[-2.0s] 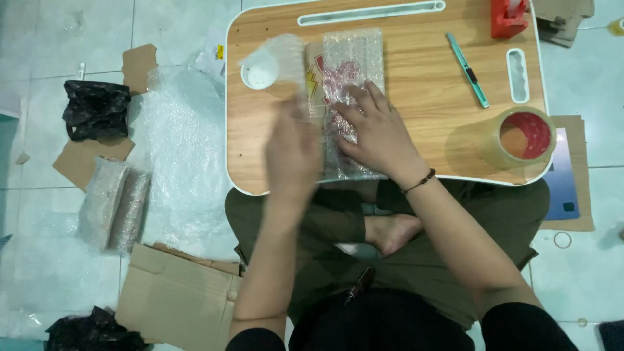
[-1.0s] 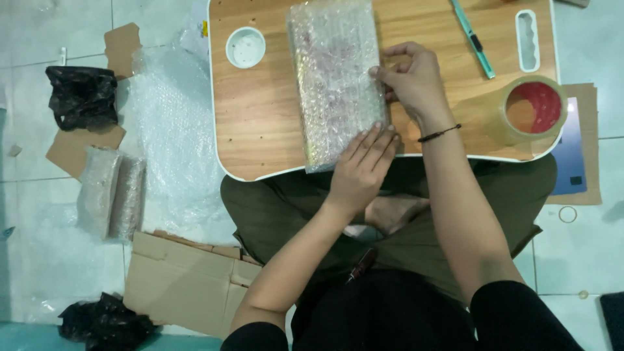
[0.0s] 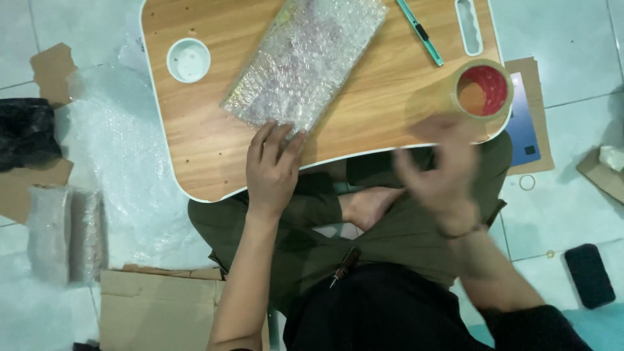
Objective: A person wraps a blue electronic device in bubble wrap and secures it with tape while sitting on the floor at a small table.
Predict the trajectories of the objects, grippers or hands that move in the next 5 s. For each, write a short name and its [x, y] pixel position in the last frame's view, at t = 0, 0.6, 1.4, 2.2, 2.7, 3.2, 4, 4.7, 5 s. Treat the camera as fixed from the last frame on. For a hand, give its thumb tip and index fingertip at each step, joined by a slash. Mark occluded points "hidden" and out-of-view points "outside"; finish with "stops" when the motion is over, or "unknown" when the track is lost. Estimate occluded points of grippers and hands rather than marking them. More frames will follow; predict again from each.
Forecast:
bubble-wrapped flat package: [307, 57] [310, 61] [310, 71] stops
clear tape roll with red core: [480, 92] [476, 100] [433, 146] [401, 193] [388, 202] [347, 194] [327, 186] [338, 189] [318, 172]
left hand: [303, 141]/[305, 130] [292, 150]/[292, 139] [412, 192]/[390, 137] [381, 170]/[377, 175] [373, 188]/[365, 188] [322, 165]/[322, 168] [298, 162]/[300, 161] [298, 150]/[300, 151] [271, 107]/[268, 114]
right hand: [395, 147]/[409, 127] [450, 119]/[455, 109] [420, 166]/[419, 143] [396, 202]/[398, 159] [381, 213]/[387, 175] [340, 236]/[341, 194] [319, 222]/[342, 210] [331, 216]/[351, 200] [313, 207]/[323, 184]

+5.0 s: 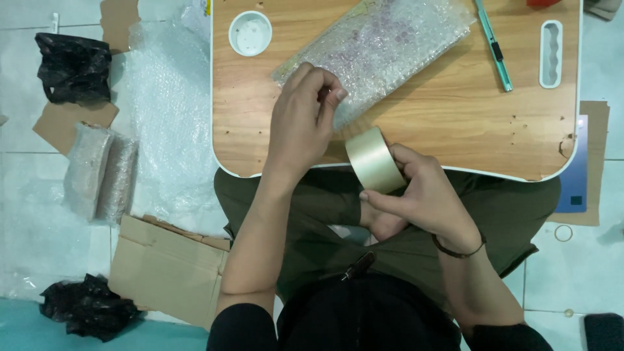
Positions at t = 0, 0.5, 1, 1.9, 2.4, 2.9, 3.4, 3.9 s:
bubble-wrapped flat package: [373, 57] [379, 61] [378, 61] [378, 62] [378, 62] [377, 59] [380, 41] [360, 30]
clear tape roll with red core: [374, 161] [367, 157] [368, 154] [376, 163] [379, 165] [380, 163] [370, 147] [347, 114]
left hand: [342, 85]/[336, 93] [324, 88]/[322, 86] [329, 91]/[317, 61] [345, 139]/[349, 100] [348, 138]/[355, 97] [347, 139]/[352, 99] [331, 122]/[332, 78] [310, 96]/[305, 57]
right hand: [358, 196]/[373, 175] [359, 176]/[360, 155] [357, 168]/[360, 149] [360, 175]/[370, 163] [366, 173]/[375, 161] [365, 193]/[378, 164] [357, 179]/[372, 144] [338, 150]/[354, 107]

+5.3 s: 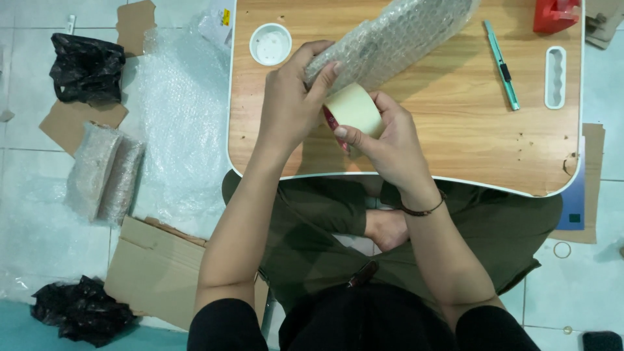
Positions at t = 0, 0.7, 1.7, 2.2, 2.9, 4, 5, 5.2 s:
bubble-wrapped flat package: [392, 42] [367, 70] [396, 74] [398, 48] [381, 69] [355, 60] [361, 64] [367, 62]
clear tape roll with red core: [352, 117] [376, 123] [403, 130] [411, 132] [400, 123] [392, 129] [405, 120] [439, 110]
teal utility knife: [502, 65] [502, 65] [502, 65] [502, 76] [409, 22] [326, 105] [290, 80] [312, 60]
left hand: [336, 68]/[331, 47] [313, 98]/[310, 91] [414, 40]/[418, 19] [505, 55]/[513, 61] outside [313, 124]/[321, 108] [280, 114]/[272, 101] [331, 93]/[301, 68]
right hand: [338, 134]/[348, 104] [370, 146]/[386, 91] [386, 127]/[397, 107] [393, 134]/[405, 106] [399, 116]/[395, 105] [357, 96]/[371, 109] [381, 92]/[392, 86] [416, 90]/[436, 80]

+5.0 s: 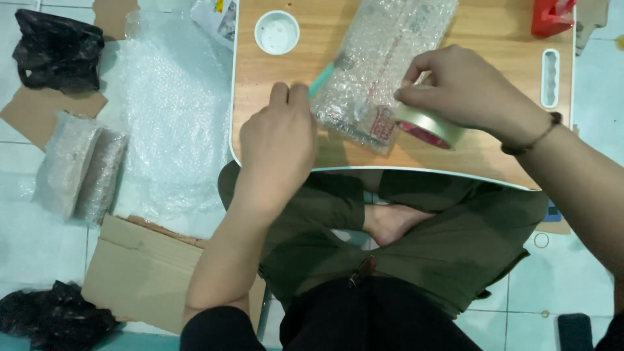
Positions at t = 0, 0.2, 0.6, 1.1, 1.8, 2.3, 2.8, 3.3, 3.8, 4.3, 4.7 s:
bubble-wrapped flat package: [385, 66] [392, 65] [394, 66] [400, 71] [422, 88] [417, 93] [417, 93] [417, 93] [417, 93] [412, 95] [411, 93]
clear tape roll with red core: [427, 125] [460, 116] [508, 108] [515, 116] [541, 168] [490, 180] [430, 197] [416, 200] [425, 193] [420, 187] [416, 197]
teal utility knife: [320, 81] [336, 60] [352, 76] [348, 65] [383, 133] [294, 87] [310, 119] stops
left hand: [305, 115]/[298, 101] [351, 94]/[322, 67] [390, 119]/[328, 87] [368, 107]/[331, 88] [350, 138]/[376, 108] [279, 112]/[278, 96] [443, 208]/[432, 168] [422, 170]/[412, 168] [410, 94]/[400, 97] [406, 101]/[395, 100] [406, 111]/[411, 105]
right hand: [405, 96]/[415, 90] [439, 95]/[458, 86] [465, 112]/[480, 99] [472, 116]/[483, 105] [568, 164]/[583, 152] [492, 197]/[515, 160] [418, 222]/[431, 184] [395, 231]/[438, 161] [421, 213]/[454, 152] [418, 200]/[448, 146] [405, 209]/[432, 159]

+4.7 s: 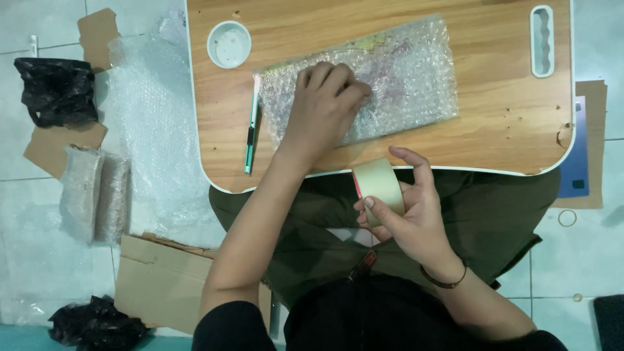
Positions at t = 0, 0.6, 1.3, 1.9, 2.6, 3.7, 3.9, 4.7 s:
bubble-wrapped flat package: [359, 83] [367, 91] [371, 86] [397, 59] [363, 81] [361, 79] [364, 80] [357, 78]
clear tape roll with red core: [378, 192] [384, 192] [391, 187] [408, 138] [403, 107] [429, 82] [434, 82] [429, 87]
left hand: [361, 101]/[364, 95] [341, 144]/[366, 83] [345, 140]/[376, 81] [353, 94]/[349, 63] [322, 75]/[328, 88] [314, 102]/[305, 54] [350, 105]/[321, 61] [299, 122]/[269, 92]
right hand: [368, 206]/[392, 149] [376, 210]/[403, 153] [384, 204]/[410, 146] [393, 174]/[447, 100] [383, 119]/[412, 68] [409, 47]/[417, 42] [414, 49]/[415, 48] [394, 54]/[407, 53]

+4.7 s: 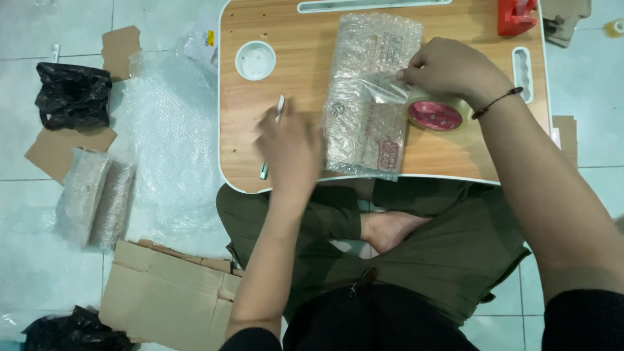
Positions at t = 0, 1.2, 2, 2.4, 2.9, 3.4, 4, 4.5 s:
bubble-wrapped flat package: [371, 96] [392, 97] [392, 96] [401, 104] [404, 109] [419, 98] stops
clear tape roll with red core: [436, 107] [430, 107] [490, 103] [473, 118] [505, 118] [537, 157] [530, 174] [469, 185]
teal utility knife: [272, 137] hidden [355, 51] [363, 48] [375, 52] [457, 116] [342, 114] [277, 120]
left hand: [317, 131]/[291, 102] [374, 103]/[370, 97] [374, 75]/[336, 70] [402, 92]/[339, 64] [401, 108]/[359, 72] [417, 100]/[428, 89] [324, 141]/[334, 101] [341, 130]/[329, 105]
right hand: [406, 76]/[416, 77] [403, 79]/[407, 82] [467, 72]/[478, 77] [454, 121]/[463, 110] [468, 122]/[480, 111] [539, 149]/[556, 148] [532, 183]/[556, 168] [468, 194]/[482, 170]

